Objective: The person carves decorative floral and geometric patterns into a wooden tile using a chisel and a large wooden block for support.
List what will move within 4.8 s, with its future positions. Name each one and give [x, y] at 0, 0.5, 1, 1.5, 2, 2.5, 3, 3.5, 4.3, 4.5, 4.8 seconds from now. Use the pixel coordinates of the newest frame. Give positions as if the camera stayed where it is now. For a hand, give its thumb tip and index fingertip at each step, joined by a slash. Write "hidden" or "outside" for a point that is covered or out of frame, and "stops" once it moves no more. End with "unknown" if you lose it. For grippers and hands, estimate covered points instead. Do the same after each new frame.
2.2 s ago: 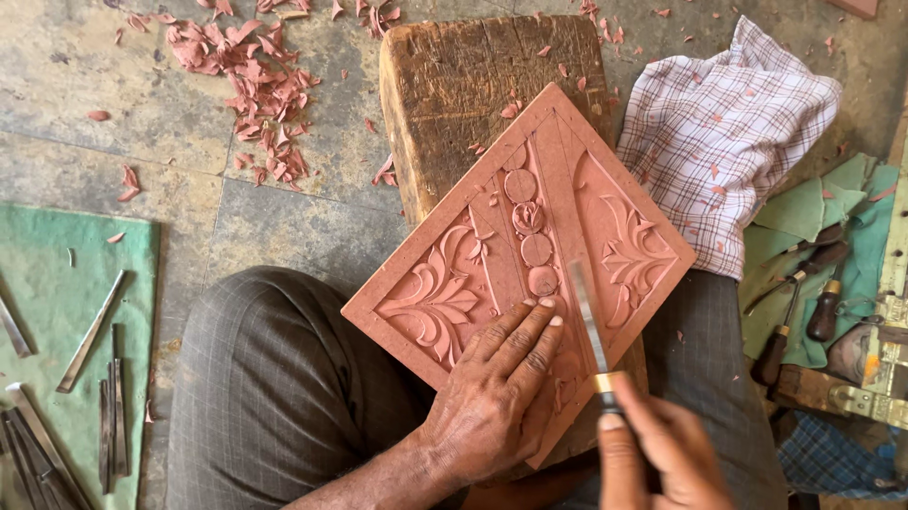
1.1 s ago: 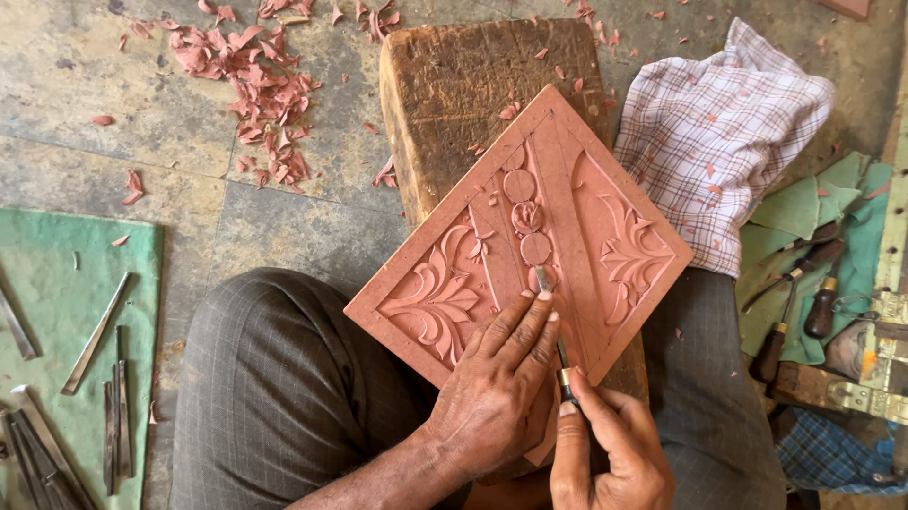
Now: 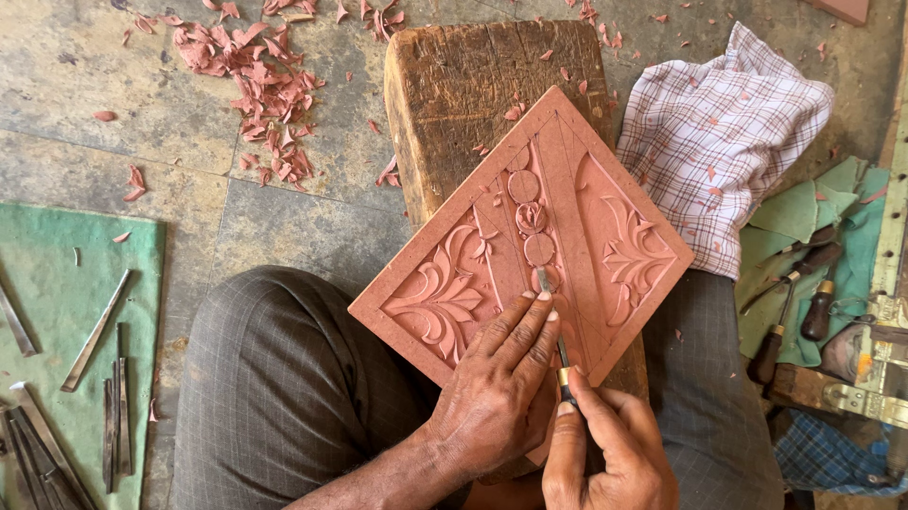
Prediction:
right hand: [569, 411]/[574, 377] [570, 407]/[576, 374] [584, 420]/[593, 386] [574, 412]/[582, 381] [579, 413]/[587, 378] [586, 409]/[595, 371] [564, 424]/[572, 388] [551, 421]/[558, 387] [562, 414]/[569, 381] [566, 407]/[574, 374] [567, 411]/[577, 376]

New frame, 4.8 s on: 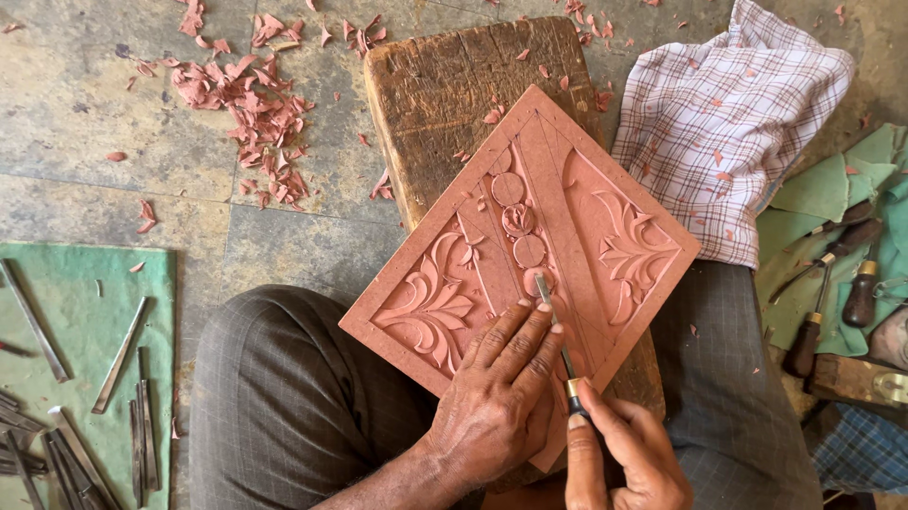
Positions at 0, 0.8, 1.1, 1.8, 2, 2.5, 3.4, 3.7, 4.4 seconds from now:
chisel with black handle and brass collar: [572, 375] [573, 373] [568, 368] [571, 365] [572, 371] [570, 365] [565, 365] [588, 365] [579, 361]
right hand: [577, 418]/[583, 382] [582, 418]/[588, 380] [580, 414]/[582, 376] [584, 409]/[585, 368] [584, 418]/[586, 378] [583, 408]/[587, 368] [568, 406]/[574, 370] [595, 410]/[604, 373] [599, 404]/[596, 369]

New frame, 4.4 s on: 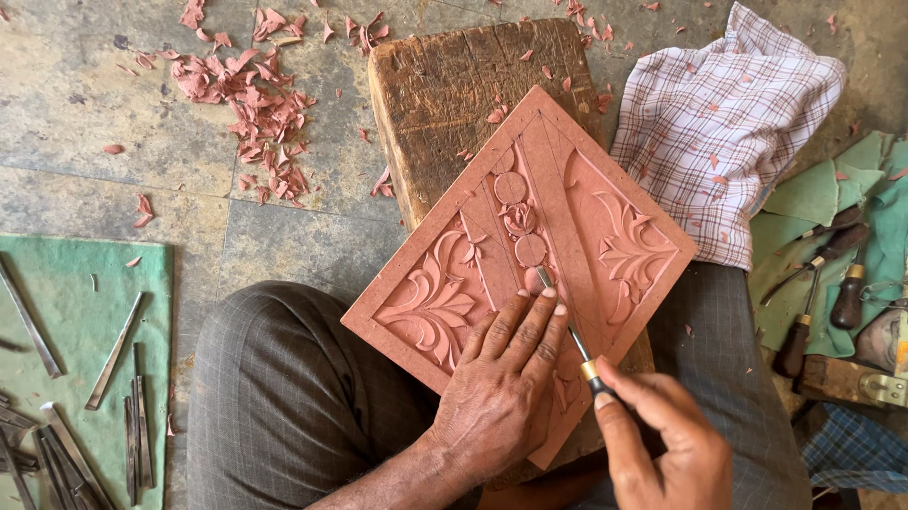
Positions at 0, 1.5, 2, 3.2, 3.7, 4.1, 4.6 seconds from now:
chisel with black handle and brass collar: [586, 358] [633, 363] [531, 432] [612, 391] [629, 388] [636, 388] [684, 426]
carved reddish wooden tile: [524, 279] [536, 265] [547, 270] [569, 307] [601, 322] [635, 348] [635, 348]
left hand: [540, 387]/[557, 307] [559, 404]/[568, 382] [539, 339]/[543, 362] [490, 293]/[416, 281] [502, 303]/[402, 224] [361, 273]/[261, 218] [324, 358]/[233, 298]
right hand: [605, 401]/[603, 367] [635, 408]/[648, 381] [531, 460]/[526, 462] [615, 432]/[632, 407] [630, 434]/[649, 405] [635, 430]/[654, 405] [622, 443]/[636, 420]

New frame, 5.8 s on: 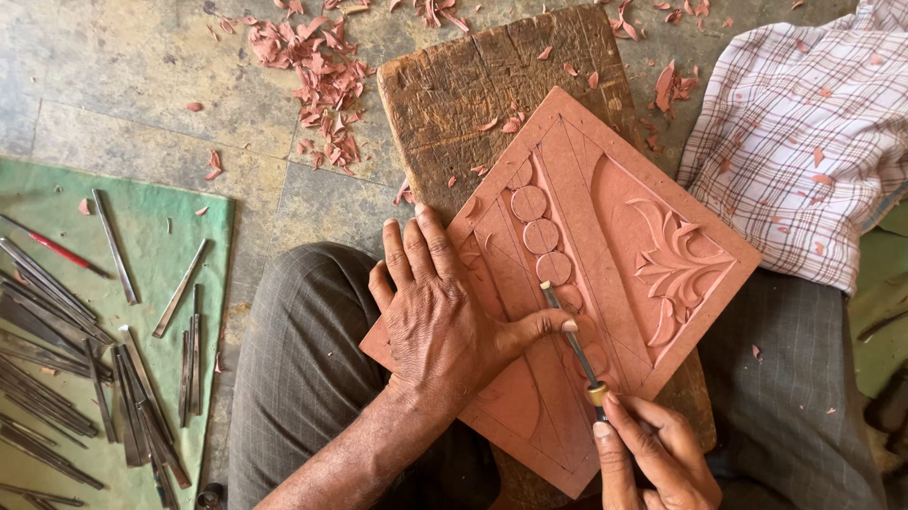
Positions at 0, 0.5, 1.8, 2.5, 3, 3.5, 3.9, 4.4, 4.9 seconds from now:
chisel with black handle and brass collar: [593, 381] [586, 363] [609, 365] [590, 373] [588, 375] [589, 373] [586, 380] [575, 375] [580, 384]
carved reddish wooden tile: [562, 293] [565, 295] [566, 300] [567, 303] [564, 309] stops
right hand: [602, 421]/[607, 395] [592, 402]/[602, 376] [614, 407]/[627, 379] [596, 408]/[607, 384] [594, 415]/[603, 386] [596, 410]/[607, 383] [593, 418]/[605, 392] [576, 405]/[593, 379] [580, 420]/[595, 397]

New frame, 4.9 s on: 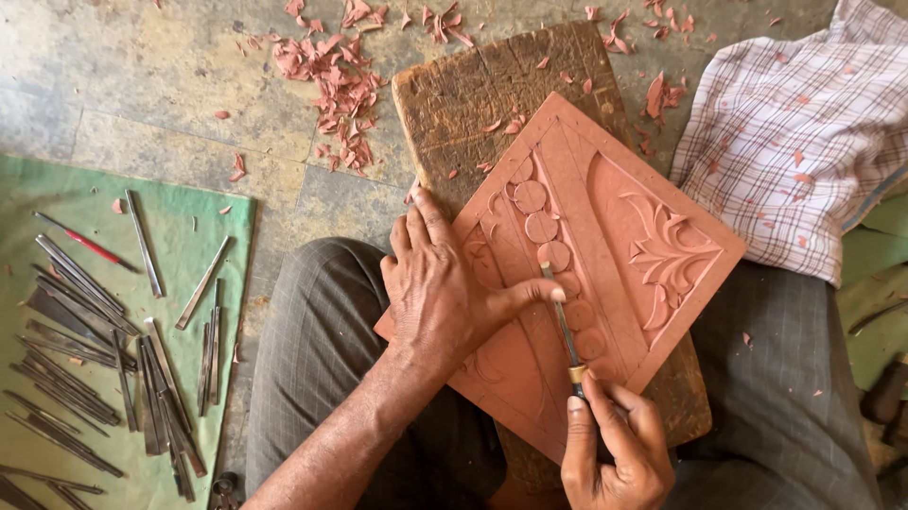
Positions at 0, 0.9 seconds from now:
right hand: [575, 397]/[589, 373] [561, 391]/[571, 367]

